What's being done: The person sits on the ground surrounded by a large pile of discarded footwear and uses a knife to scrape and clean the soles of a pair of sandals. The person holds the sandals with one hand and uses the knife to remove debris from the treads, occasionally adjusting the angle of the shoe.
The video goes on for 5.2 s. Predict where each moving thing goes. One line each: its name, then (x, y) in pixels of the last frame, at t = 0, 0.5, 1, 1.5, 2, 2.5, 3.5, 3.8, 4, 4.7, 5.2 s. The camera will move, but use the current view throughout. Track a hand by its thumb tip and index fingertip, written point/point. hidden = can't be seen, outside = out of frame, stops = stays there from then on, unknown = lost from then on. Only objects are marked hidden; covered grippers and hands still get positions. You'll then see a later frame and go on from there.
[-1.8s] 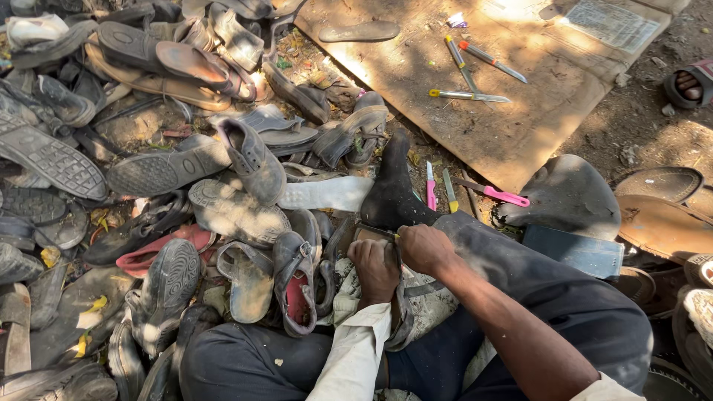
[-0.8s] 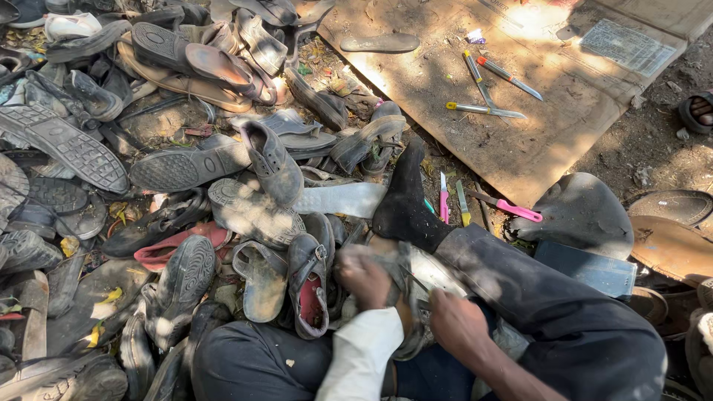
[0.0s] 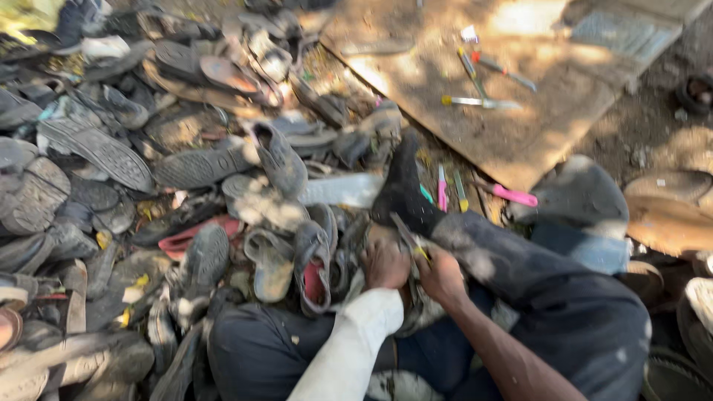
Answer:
yellow-handled knife: (410, 239) (417, 243) (358, 241) (426, 248) (413, 224) (422, 281) (442, 253) (404, 291) (410, 270) (400, 277) (398, 265)
sandal with tan footbed: (385, 254) (389, 263) (377, 290) (383, 272) (380, 271) (382, 271) (382, 273) (388, 269) (387, 270) (388, 280) (388, 280)
grey sandal straps: hidden hidden (359, 265) (353, 259) (354, 249) (350, 250) (356, 260) (381, 289) (383, 294) (400, 327) (400, 327)
left hand: (406, 253)/(396, 253) (384, 273)/(381, 273) (365, 281)/(360, 272) (384, 289)/(371, 272) (372, 273)/(368, 268) (368, 275)/(359, 267) (353, 287)/(355, 282) (383, 297)/(375, 281) (385, 303)/(378, 282) (331, 396)/(335, 391) (294, 364)/(289, 344)
right hand: (415, 251)/(420, 251) (419, 254)/(425, 255) (366, 258)/(372, 242) (444, 250)/(447, 245) (407, 253)/(405, 243) (434, 295)/(445, 293) (433, 286)/(438, 291) (411, 303)/(415, 286) (417, 290)/(422, 284) (421, 294)/(420, 288) (399, 297)/(397, 283)

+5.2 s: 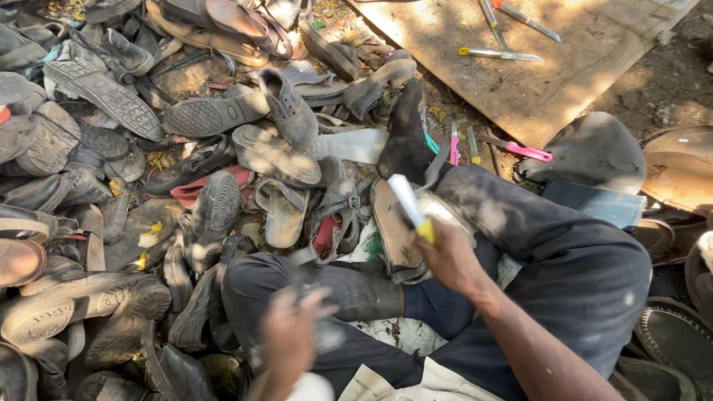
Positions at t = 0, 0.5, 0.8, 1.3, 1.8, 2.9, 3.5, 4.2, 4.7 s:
yellow-handled knife: (413, 212) (473, 231) (422, 238) (433, 255) (454, 252) (430, 233) (429, 294) (398, 267) (430, 268)
sandal with tan footbed: (398, 228) (398, 228) (398, 228) (400, 226) (406, 222) (396, 216) (391, 219) (386, 218) (417, 206)
grey sandal straps: (409, 270) (409, 270) (409, 270) (418, 262) (442, 253) (393, 252) (383, 255) (375, 251) (398, 266)
left hand: (312, 299)/(307, 283) (298, 247)/(292, 236) (392, 249)/(374, 224) (403, 280)/(399, 252) (437, 270)/(429, 258) (408, 270)/(393, 263) (387, 262)/(390, 266) (388, 265)/(380, 269) (407, 267)/(396, 264)
right hand: (413, 242)/(412, 230) (460, 257)/(457, 255) (418, 257)/(437, 256) (426, 265)/(427, 266) (444, 267)/(443, 265) (436, 259)/(444, 268) (440, 308)/(452, 325) (402, 270)/(407, 280) (436, 276)/(438, 279)

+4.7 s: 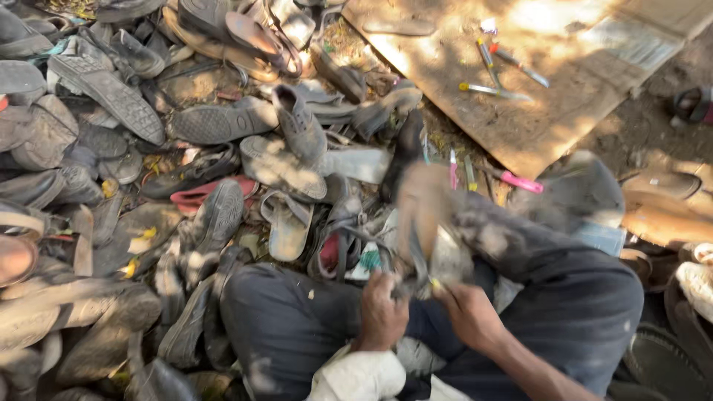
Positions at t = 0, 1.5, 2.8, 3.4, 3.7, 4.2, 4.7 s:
yellow-handled knife: (432, 283) (411, 250) (383, 229) (399, 234) (402, 251) (376, 243) (382, 256)
sandal with tan footbed: (421, 223) (382, 213) (382, 208) (383, 219) (376, 220) (378, 220) (375, 227)
grey sandal straps: (407, 278) (368, 239) (360, 230) (358, 241) (350, 242) (354, 242) (347, 250)
left hand: (411, 281)/(400, 277) (385, 246)/(379, 246) (370, 234)/(361, 230) (368, 246)/(357, 246) (360, 251)/(345, 240) (370, 253)/(357, 236) (367, 260)/(353, 251)
right hand: (439, 290)/(440, 295) (421, 259)/(424, 260) (381, 238)/(386, 226) (409, 243)/(405, 244) (415, 252)/(412, 250) (387, 249)/(385, 246) (395, 264)/(388, 252)

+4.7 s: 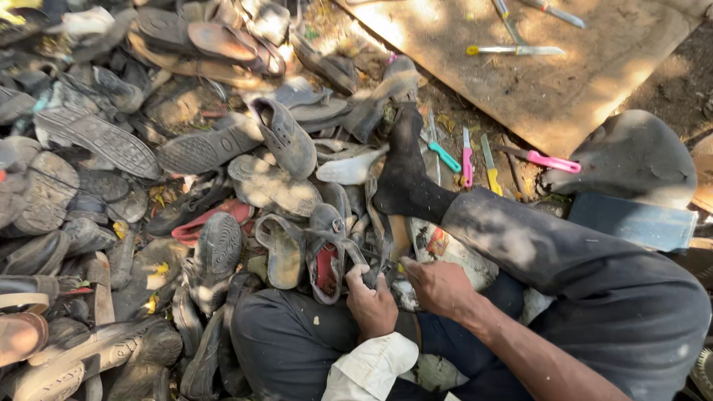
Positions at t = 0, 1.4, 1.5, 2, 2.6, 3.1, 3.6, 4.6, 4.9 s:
yellow-handled knife: (397, 266) (430, 245) (432, 231) (421, 224) (429, 226) (485, 217) (431, 216) (586, 267) (618, 278)
sandal with tan footbed: (392, 228) (394, 217) (395, 213) (399, 216) (403, 228) (403, 228) (403, 228) (504, 241) (538, 248)
grey buckled shoe with red insole: (326, 255) (326, 255) (326, 255) (326, 255) (326, 255) (326, 255) (326, 255) (339, 246) (333, 256)
grey sandal straps: (362, 258) (365, 229) (374, 217) (380, 212) (297, 311) hidden hidden hidden hidden
left hand: (381, 273)/(365, 265) (395, 246)/(395, 247) (393, 242)/(393, 242) (387, 252)/(385, 253) (308, 329)/(300, 309) outside/(432, 398) (384, 67)/(361, 47) (345, 245)/(327, 240) (350, 253)/(320, 240)
right hand: (411, 275)/(404, 260) (445, 264)/(444, 245) (445, 259)/(449, 239) (414, 252)/(437, 240) (420, 252)/(435, 240) (472, 238)/(487, 224) (427, 242)/(442, 238) (550, 293)/(559, 285) (585, 303)/(602, 290)

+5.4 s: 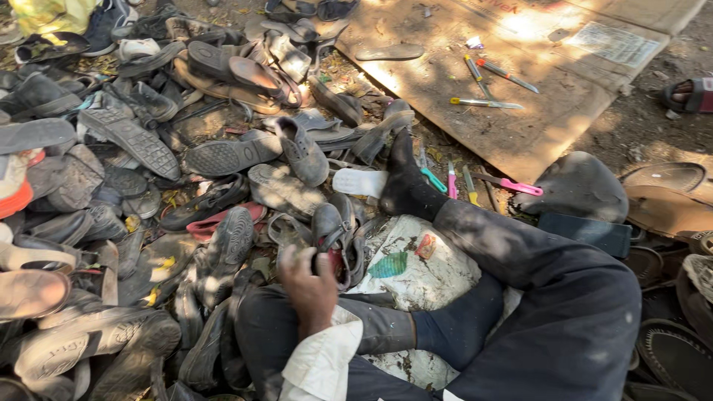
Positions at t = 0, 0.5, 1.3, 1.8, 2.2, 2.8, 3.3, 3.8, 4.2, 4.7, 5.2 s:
yellow-handled knife: (542, 261) (537, 275) (433, 270) (408, 247) (415, 256) (400, 263) (385, 258) (405, 278) (401, 276) (401, 276) (440, 265)
grey buckled shoe with red insole: (330, 243) (343, 238) (384, 243) (379, 242) (377, 239) (376, 239) (377, 239) (401, 238) (408, 236) (411, 239) (408, 243)
left hand: (323, 254)/(311, 248) (356, 267)/(347, 260) (395, 250)/(390, 246) (388, 251)/(389, 245) (390, 248)/(389, 246) (389, 245)/(385, 245) (389, 246)/(385, 245) (409, 235)/(411, 233) (407, 229)/(412, 240) (395, 252)/(406, 236) (442, 254)/(431, 254)
right hand: (499, 259)/(503, 252) (514, 266)/(507, 266) (446, 283)/(448, 275) (415, 255)/(417, 254) (420, 269)/(425, 272) (404, 268)/(403, 280) (388, 268)/(392, 272) (401, 281)/(406, 286) (389, 293)/(400, 292) (396, 275)/(394, 284) (437, 265)/(438, 285)

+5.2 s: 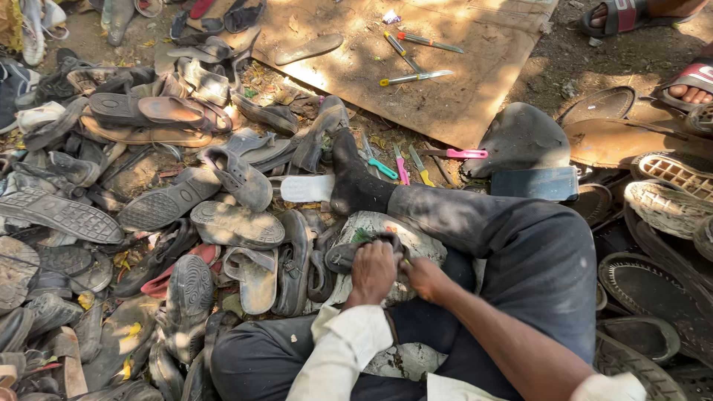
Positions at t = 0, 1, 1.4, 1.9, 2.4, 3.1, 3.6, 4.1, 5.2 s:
yellow-handled knife: (405, 263) (381, 264) (380, 256) (372, 257) (368, 279) (376, 264) (364, 296) (359, 242) (361, 280)
grey buckled shoe with red insole: (365, 252) (357, 233) (352, 245) (344, 246) (341, 243) (350, 240) (357, 249) (360, 258) (356, 256)
grey shoe upper piece: hidden hidden hidden hidden hidden hidden (331, 240) (323, 247) (309, 276)
left hand: (400, 256)/(390, 257) (349, 226)/(351, 229) (373, 254)/(363, 256) (352, 249)/(349, 249) (362, 262)/(355, 255) (366, 246)/(358, 251) (341, 246)/(346, 243) (344, 262)/(336, 267) (336, 294)/(326, 298)
right hand: (402, 264)/(408, 283) (378, 276)/(385, 280) (378, 261)/(385, 265) (373, 270)/(381, 276) (370, 288)/(377, 304) (376, 275)/(384, 285) (368, 310)/(371, 322) (372, 250)/(367, 241) (364, 281)/(376, 287)

